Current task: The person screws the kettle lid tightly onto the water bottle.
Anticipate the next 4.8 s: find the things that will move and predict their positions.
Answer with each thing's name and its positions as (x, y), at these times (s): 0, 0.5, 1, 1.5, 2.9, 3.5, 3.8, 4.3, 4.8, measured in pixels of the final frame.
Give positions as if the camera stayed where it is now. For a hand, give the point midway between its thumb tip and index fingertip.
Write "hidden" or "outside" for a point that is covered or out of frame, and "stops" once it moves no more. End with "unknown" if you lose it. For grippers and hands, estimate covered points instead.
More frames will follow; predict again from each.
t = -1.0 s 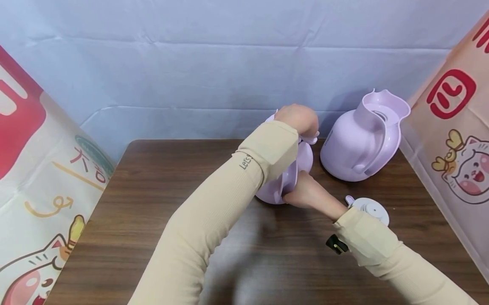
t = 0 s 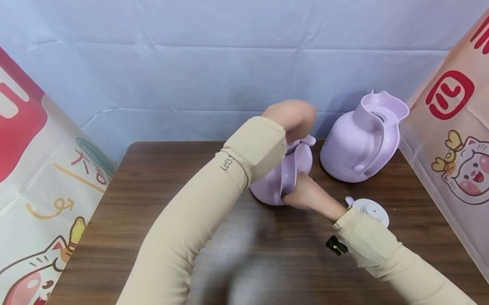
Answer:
lilac and white jug lid: hidden (307, 139) (309, 140) (307, 141) (300, 141) (297, 144) (294, 145) stops

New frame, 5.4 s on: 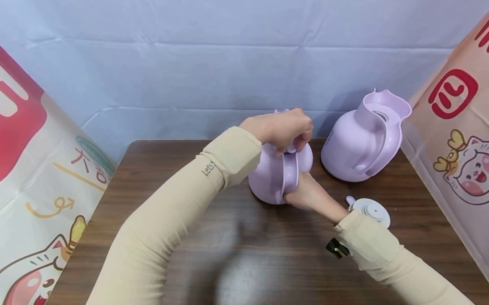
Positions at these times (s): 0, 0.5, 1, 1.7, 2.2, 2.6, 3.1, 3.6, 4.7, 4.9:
lilac thermos jug: (280, 169) (280, 169) (280, 168) (280, 167) (283, 161) (280, 161) (280, 162) (279, 162) (260, 160) (247, 158)
lilac and white jug lid: (291, 147) (291, 146) (301, 130) (291, 128) (286, 128) (286, 128) (285, 128) (285, 128) (261, 125) (246, 122)
left hand: (288, 149) (292, 151) (300, 148) (293, 141) (287, 169) (297, 182) (299, 190) (293, 192) (262, 188) (250, 183)
right hand: (294, 191) (295, 191) (292, 192) (290, 192) (289, 193) (289, 198) (299, 202) (306, 198) (299, 198) (300, 198)

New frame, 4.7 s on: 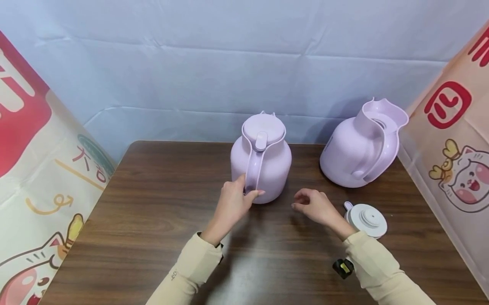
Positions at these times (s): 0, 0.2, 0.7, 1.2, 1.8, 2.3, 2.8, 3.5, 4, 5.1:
lilac thermos jug: (261, 163) (248, 160) (221, 151) (206, 143) (202, 137) stops
lilac and white jug lid: (264, 129) (249, 125) (217, 116) (199, 107) (193, 102) stops
left hand: (263, 190) (251, 185) (224, 172) (208, 159) (199, 151) (199, 151) (209, 178) (227, 211) stops
right hand: (299, 202) (299, 201) (301, 203) (305, 205) (316, 204) (330, 201) (350, 201) (375, 184) (375, 177) (370, 181)

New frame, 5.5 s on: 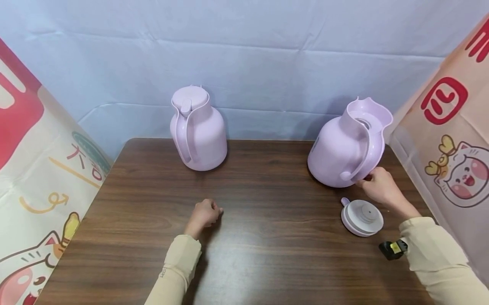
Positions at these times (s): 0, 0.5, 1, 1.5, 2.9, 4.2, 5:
lilac thermos jug: (348, 146) (338, 147) (323, 149) (306, 150) (274, 150) stops
left hand: (225, 211) (225, 212) (225, 211) (225, 212) (225, 211) (269, 188) (281, 187)
right hand: (361, 179) (352, 181) (340, 184) (321, 185) (284, 186) (290, 188) (350, 199)

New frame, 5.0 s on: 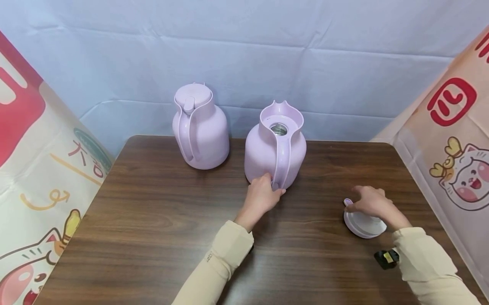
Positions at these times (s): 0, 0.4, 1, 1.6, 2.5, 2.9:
lilac and white jug lid: (365, 221) (364, 221) (362, 220) (357, 212) (347, 149) (328, 113)

